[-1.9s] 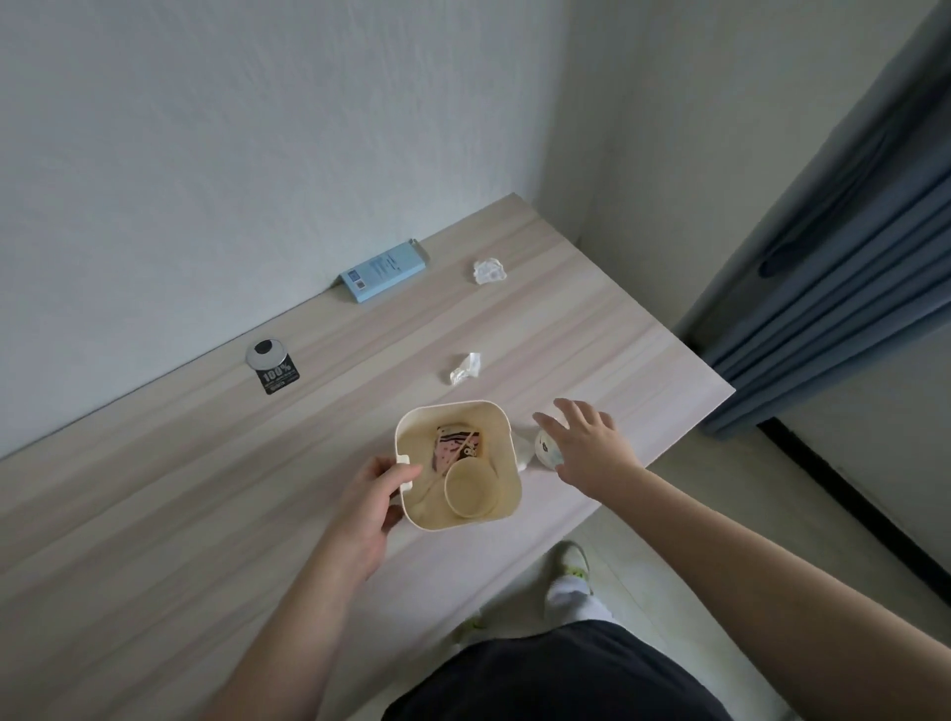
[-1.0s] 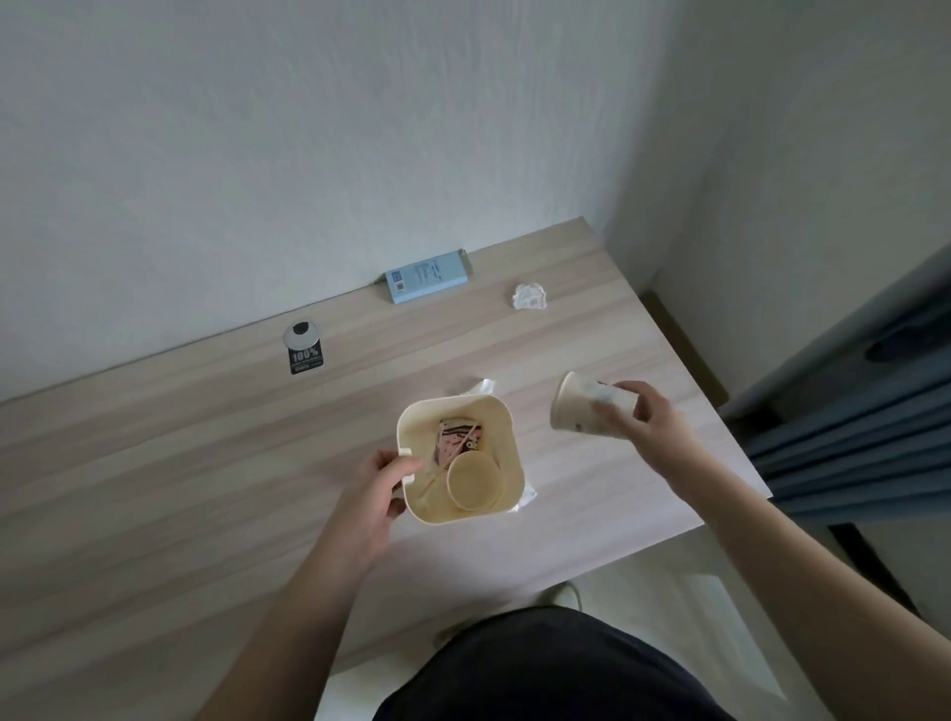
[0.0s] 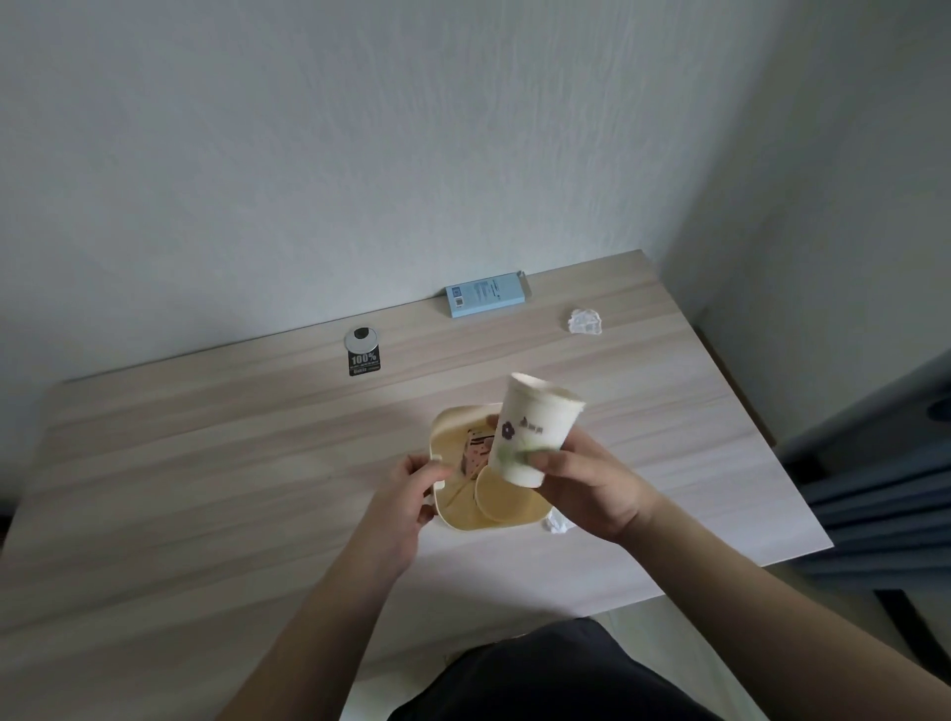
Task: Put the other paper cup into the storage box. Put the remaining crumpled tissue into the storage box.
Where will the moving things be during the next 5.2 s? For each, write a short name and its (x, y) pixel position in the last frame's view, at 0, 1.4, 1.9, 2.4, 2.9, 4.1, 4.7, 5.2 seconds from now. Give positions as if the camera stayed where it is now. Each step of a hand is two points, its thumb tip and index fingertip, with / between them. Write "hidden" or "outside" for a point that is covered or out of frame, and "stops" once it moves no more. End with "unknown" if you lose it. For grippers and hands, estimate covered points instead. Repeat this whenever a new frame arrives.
cream plastic storage box: (484, 468) (450, 495) (450, 495) (447, 485) (464, 466) (470, 437) (503, 375) (495, 378)
white printed paper cup: (533, 430) (480, 488) (478, 499) (514, 414) stops
left hand: (451, 471)/(446, 464) (420, 495)/(412, 492) (420, 494)/(409, 492) (410, 481)/(401, 476) (427, 470)/(421, 464) (435, 449)/(429, 444) (469, 378)/(467, 378) (461, 382)/(459, 389)
right hand: (517, 457)/(488, 434) (462, 532)/(450, 445) (446, 543)/(454, 463) (531, 474)/(536, 443) (566, 532)/(549, 499) (546, 407)/(537, 399) (584, 334)/(582, 332) (594, 344)/(591, 336)

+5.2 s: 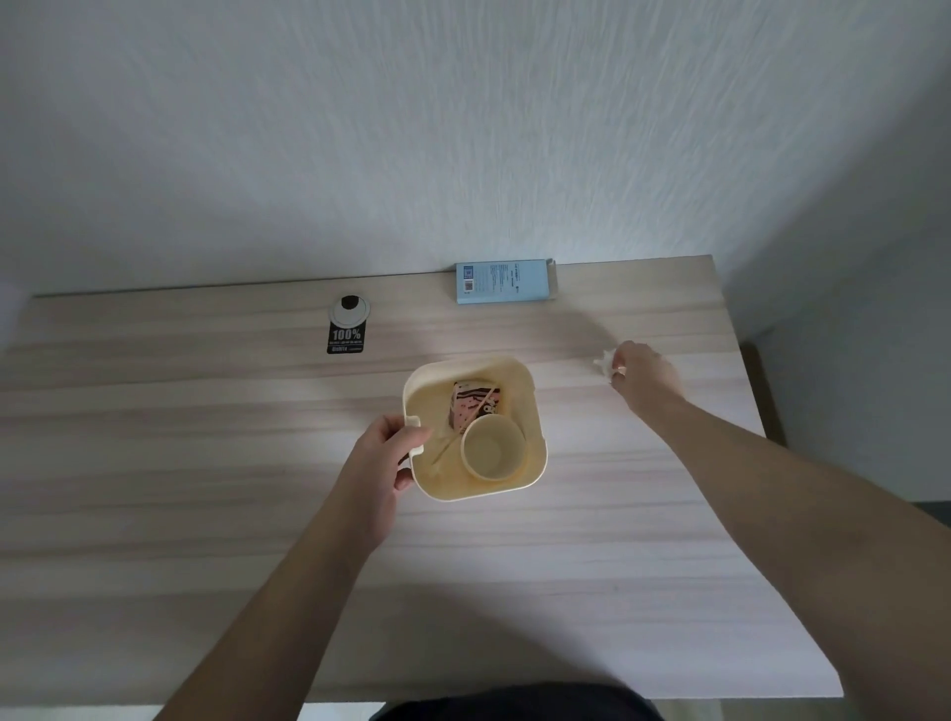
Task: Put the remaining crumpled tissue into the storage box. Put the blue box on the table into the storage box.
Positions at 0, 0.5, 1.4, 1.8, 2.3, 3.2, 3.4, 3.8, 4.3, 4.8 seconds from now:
cream plastic storage box: (474, 428) (499, 457) (509, 487) (448, 440) (433, 366) (415, 367) (428, 381) (457, 412) (491, 436) (511, 459)
crumpled white tissue: (608, 363) (527, 404) hidden hidden hidden hidden hidden hidden hidden hidden
light blue carton: (502, 281) (502, 281) (502, 281) (502, 281) (502, 281) (546, 273) (571, 292) (582, 333) (565, 428) (534, 464)
left hand: (427, 431)/(427, 430) (458, 458)/(447, 450) (466, 497)/(450, 480) (399, 451)/(393, 442) (387, 370)/(383, 362) (369, 370)/(369, 369) (384, 384)/(381, 381) (408, 415)/(403, 408) (442, 431)/(436, 433) (463, 441)/(453, 452)
right hand: (620, 373)/(619, 362) (552, 420)/(548, 406) (549, 441)/(535, 411) (563, 335)/(561, 317) (531, 317)/(546, 286) (596, 275)/(602, 277) (629, 286)/(633, 281) (645, 325)/(630, 319) (685, 402)/(666, 389) (617, 432)/(598, 425)

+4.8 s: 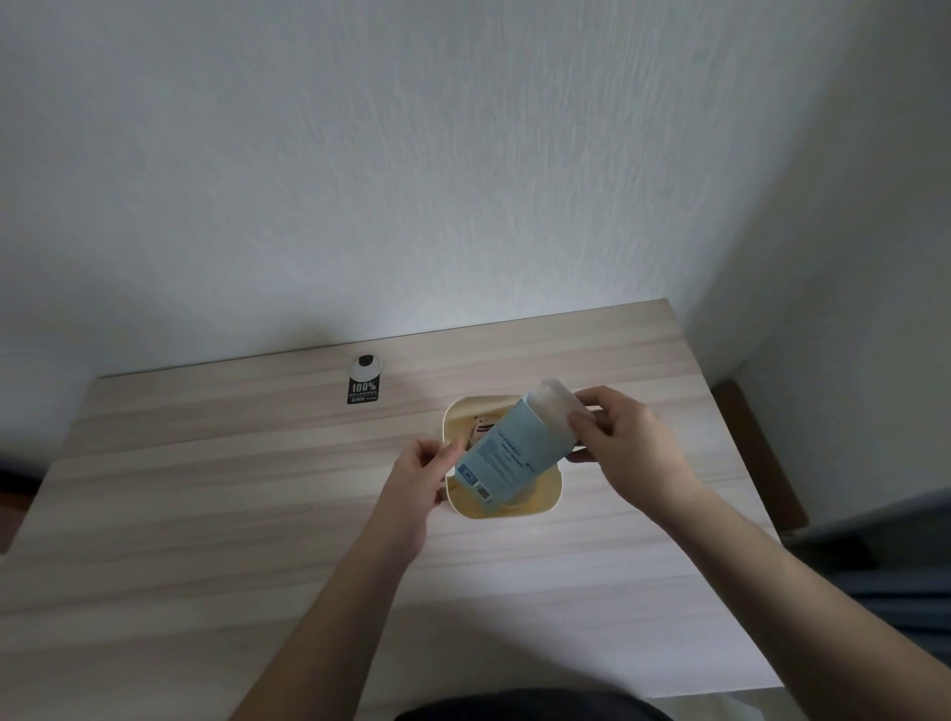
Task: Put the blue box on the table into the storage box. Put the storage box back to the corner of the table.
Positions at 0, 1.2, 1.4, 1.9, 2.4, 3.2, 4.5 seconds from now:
cream plastic storage box: (502, 456) (503, 460) (497, 460) (494, 458) (535, 505) (561, 515) outside
light blue carton: (516, 446) (482, 465) (479, 464) outside stops
left hand: (461, 441)/(455, 458) (466, 455)/(455, 459) (464, 459)/(451, 459) (449, 452)/(448, 466) (487, 463)/(497, 481) (520, 556)/(508, 503) outside
right hand: (576, 413)/(561, 410) (505, 461)/(516, 472) (510, 463)/(527, 481) (572, 414)/(571, 413) (592, 565)/(581, 427) (616, 552)/(604, 439) outside

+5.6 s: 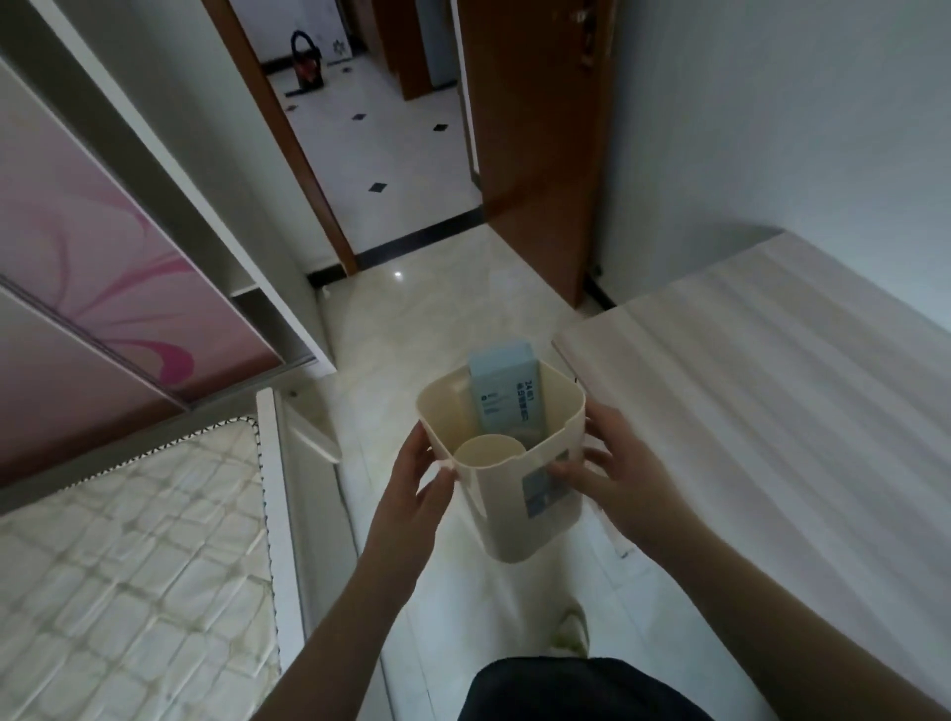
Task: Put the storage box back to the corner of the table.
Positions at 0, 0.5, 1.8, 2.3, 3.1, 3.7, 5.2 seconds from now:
cream plastic storage box: (505, 453) (499, 360) (454, 198) (503, 141) (578, 97) (705, 139) (826, 219)
left hand: (458, 458)/(440, 414) (497, 399)/(450, 339) (435, 209)/(429, 168) (484, 157)/(486, 121) (549, 108)/(580, 80) (663, 141)/(720, 111) (787, 199)/(832, 205)
right hand: (547, 466)/(558, 398) (552, 342)/(537, 318) (495, 195)/(481, 184) (544, 136)/(533, 123) (607, 88)/(606, 81) (728, 156)/(733, 137) (844, 242)/(850, 230)

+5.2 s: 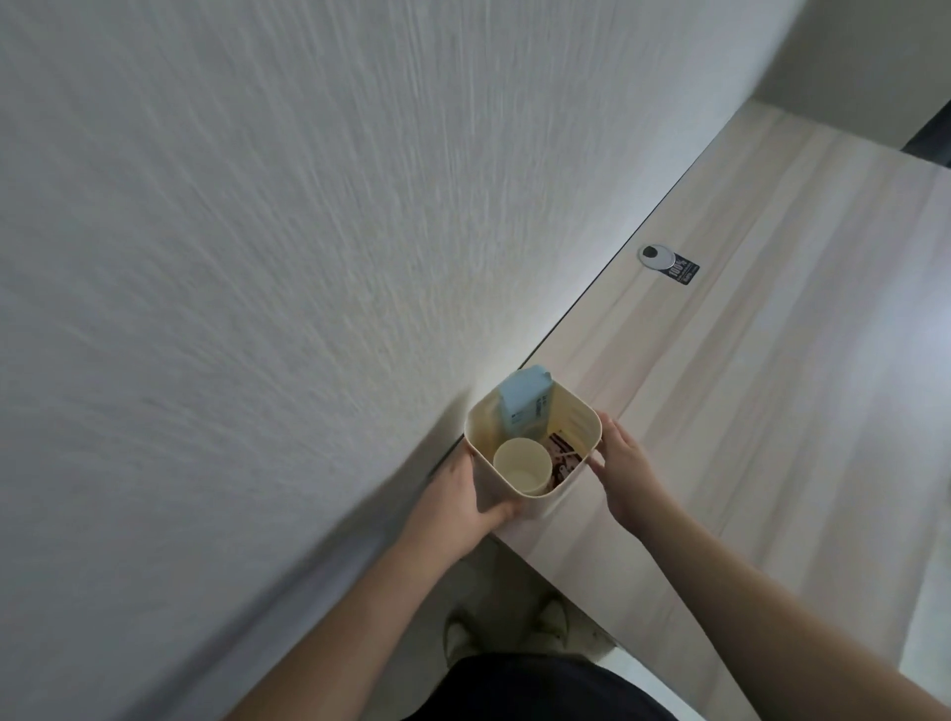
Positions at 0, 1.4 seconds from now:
cream plastic storage box: (532, 443) (525, 406)
left hand: (529, 502)/(477, 436) (458, 444)/(488, 442)

